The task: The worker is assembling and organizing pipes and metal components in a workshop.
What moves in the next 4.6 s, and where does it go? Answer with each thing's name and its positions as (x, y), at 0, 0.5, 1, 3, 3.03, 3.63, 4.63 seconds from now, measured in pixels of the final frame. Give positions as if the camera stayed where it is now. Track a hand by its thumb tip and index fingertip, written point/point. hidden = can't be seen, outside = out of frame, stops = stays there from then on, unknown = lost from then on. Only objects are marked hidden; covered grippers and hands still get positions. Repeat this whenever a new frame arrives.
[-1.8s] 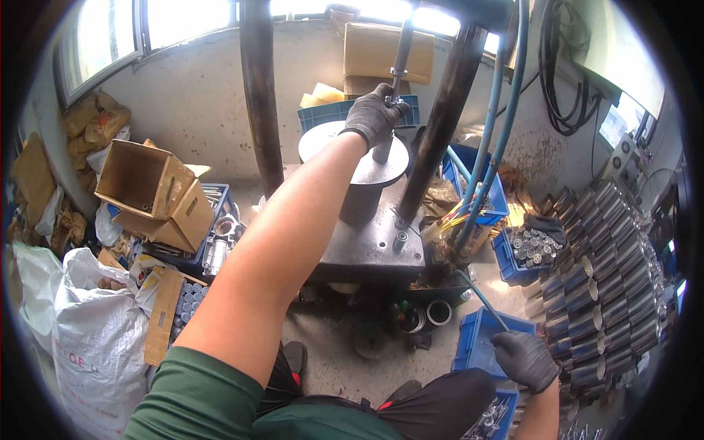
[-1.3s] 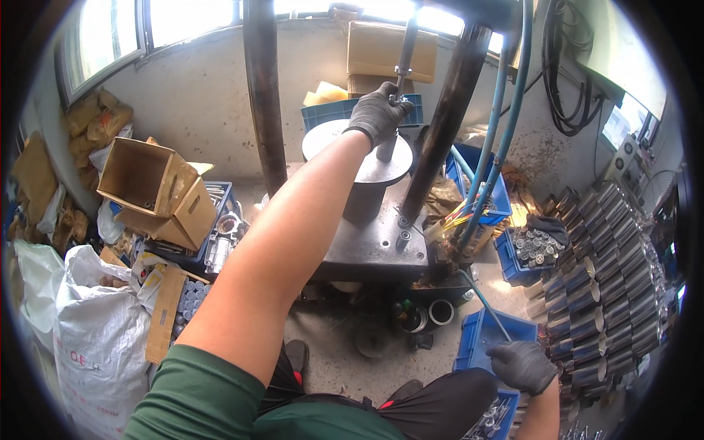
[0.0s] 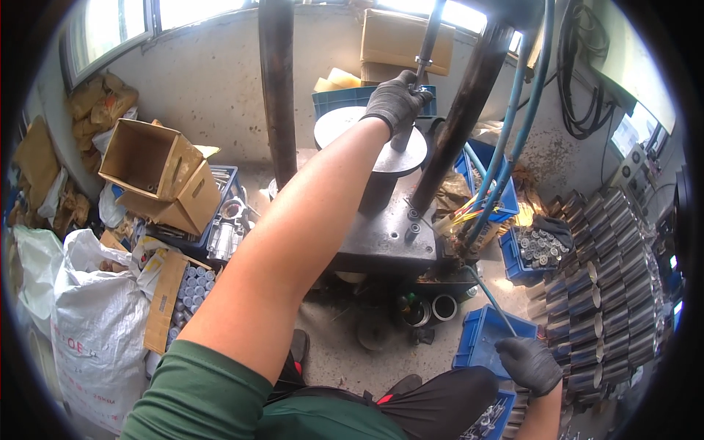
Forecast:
press lever with ball knob: (498, 308) (516, 259) (512, 247) (513, 300) stops
steel rotor shaft: (416, 93) (413, 94) (412, 92) (400, 363) (404, 366) outside hidden
steel sleeve tube: (430, 34) (429, 35) (424, 35) (342, 206) stops
left hand: (432, 96)/(415, 86) (431, 96)/(414, 85) (423, 103)/(411, 86) (383, 321)/(381, 321) (382, 320)/(379, 320) (346, 321)/(345, 315) (324, 316)/(332, 309)
right hand: (502, 355)/(500, 347) (557, 217)/(554, 207) (539, 167)/(567, 164) (407, 347)/(393, 348) (413, 350)/(399, 353) outside outside

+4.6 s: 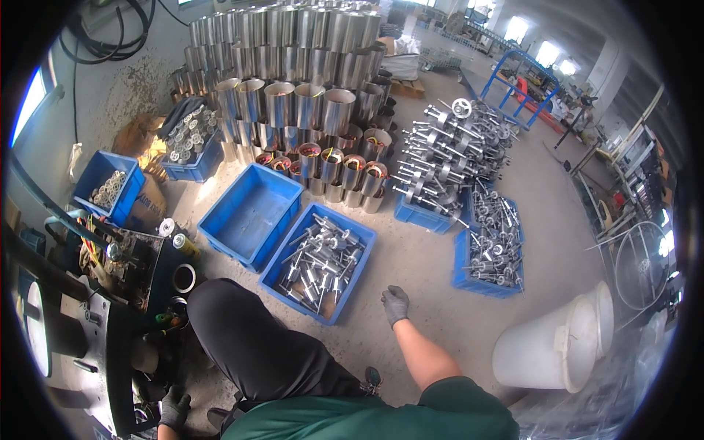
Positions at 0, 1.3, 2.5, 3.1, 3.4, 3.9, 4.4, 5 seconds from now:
steel rotor shaft: hidden (325, 274) (140, 372) (138, 373) (144, 381) (151, 385) stops
small ball bearing: hidden hidden (98, 306) (97, 331) (108, 331) (126, 334) (127, 338) (129, 341)
left hand: (188, 396)/(183, 387) (203, 395)/(195, 386) (138, 370)/(142, 363) (133, 371)/(137, 363) (144, 378)/(137, 369) (154, 384)/(143, 372) (153, 387)/(144, 372) (155, 387)/(148, 375)
right hand: (384, 291)/(387, 285) (326, 269)/(321, 270) (103, 307)/(95, 298) (99, 333)/(99, 330) (114, 337)/(108, 331) (135, 342)/(124, 334) (136, 345)/(123, 339) (136, 347)/(124, 340)

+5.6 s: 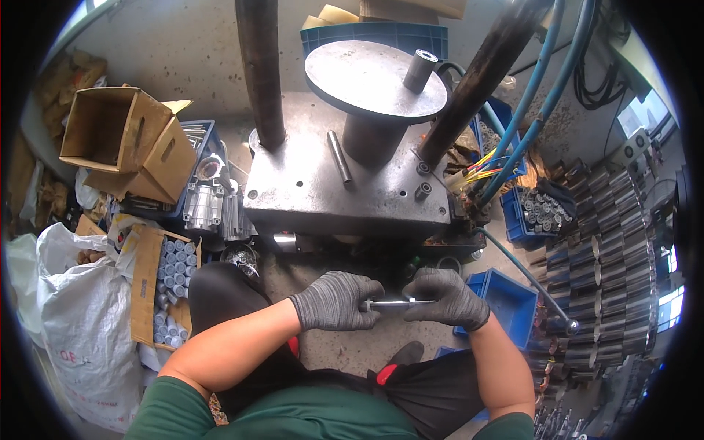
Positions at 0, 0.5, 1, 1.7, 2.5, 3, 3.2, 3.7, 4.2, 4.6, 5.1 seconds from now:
steel rotor shaft: (365, 305) (383, 269) (386, 254) (390, 264) (387, 262) (383, 251) (376, 245) (369, 245) (410, 169) (407, 20) (420, 26)
steel sleeve tube: (339, 156) (339, 156) (343, 164) (359, 190) (341, 188) (324, 172) (297, 168) (287, 160) (318, 21) outside outside
small ball bearing: (412, 301) (374, 223) (371, 213) (376, 221) (364, 219) (354, 209) (334, 203) (325, 200) (363, 93) outside outside
small ball bearing: hidden hidden hidden (434, 176) (441, 202) (429, 250) (409, 271) (391, 266) (427, 203) (414, 46) hidden
left hand: (374, 316)/(377, 295) (391, 259)/(386, 251) (392, 247)/(383, 243) (395, 257)/(388, 246) (395, 252)/(388, 244) (389, 246)/(380, 232) (376, 238)/(369, 223) (374, 245)/(359, 217) (418, 176)/(389, 113) (426, 18)/outside (435, 27)/(421, 19)
right hand: (408, 318)/(409, 297) (402, 213)/(393, 208) (356, 186)/(346, 183) (433, 180)/(428, 170) (436, 207)/(446, 199) (432, 261)/(433, 244) (410, 281)/(407, 261) (395, 275)/(397, 252) (387, 290)/(375, 255) (373, 317)/(368, 301) (427, 320)/(424, 299)

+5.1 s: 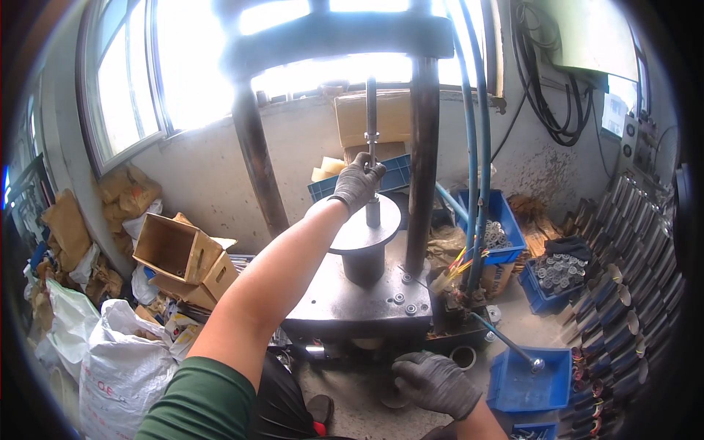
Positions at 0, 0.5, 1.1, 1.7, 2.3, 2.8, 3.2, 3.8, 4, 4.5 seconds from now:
press lever with ball knob: (506, 340) (492, 332) (493, 356) (493, 345) stops
right hand: (398, 383)/(397, 369) (499, 368)/(499, 354) (488, 403)/(496, 403) (501, 388)/(499, 379) (500, 388)/(496, 379) (499, 392)/(497, 383) (499, 390)/(496, 381) (499, 386)/(497, 377) (497, 387)/(496, 378) (502, 382)/(500, 372)

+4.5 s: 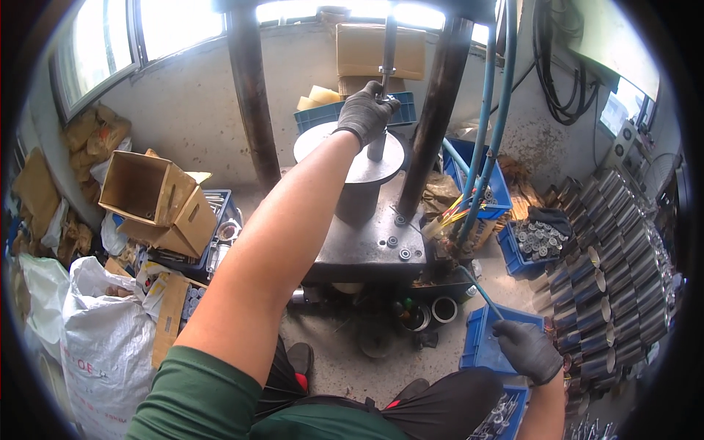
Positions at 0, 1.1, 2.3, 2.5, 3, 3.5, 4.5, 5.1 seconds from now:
press lever with ball knob: (489, 302) (501, 241) (512, 266) (503, 295) stops
steel rotor shaft: (385, 103) (380, 105) (333, 264) (336, 296) (466, 417) outside hidden hidden
steel sleeve tube: (389, 42) (385, 42) (315, 218) (321, 228) hidden hidden hidden (318, 230)
small ball bearing: (387, 69) (383, 75) (324, 238) (333, 260) (500, 388) hidden hidden hidden
left hand: (396, 104)/(381, 96) (391, 118)/(381, 97) (331, 241)/(336, 250) (337, 288)/(343, 292) (438, 364)/(449, 343) (353, 307)/(357, 306) (330, 312)/(332, 308) (321, 335)/(323, 326)
right hand: (498, 342)/(495, 331) (530, 173)/(529, 167) (520, 277)/(520, 268) (475, 302)/(510, 287) (469, 413)/(467, 402) outside outside (449, 410)/(448, 412)

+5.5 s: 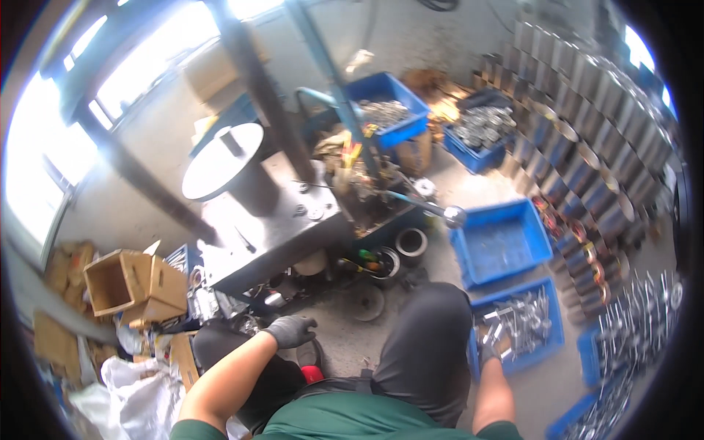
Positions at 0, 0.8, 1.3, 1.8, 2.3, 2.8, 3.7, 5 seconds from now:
steel rotor shaft: (491, 337) (522, 282) (297, 267) (312, 278) (318, 290) (312, 292) (309, 296) (308, 307)
small ball bearing: (315, 214) (315, 214) (315, 214) (333, 214) (326, 235) (339, 251) (333, 260) (335, 277)
left hand: (315, 336)/(313, 325) (357, 302)/(360, 286) (286, 265)/(299, 253) (317, 277)/(316, 263) (320, 292)/(321, 271) (318, 301)/(320, 276) (315, 305)/(317, 280) (313, 316)/(320, 290)
right hand: (479, 339)/(474, 345) (533, 297)/(532, 271) (321, 267)/(320, 251) (334, 217)/(335, 212) (328, 236)/(329, 232) (342, 254)/(341, 246) (342, 266)/(334, 253) (343, 287)/(336, 271)

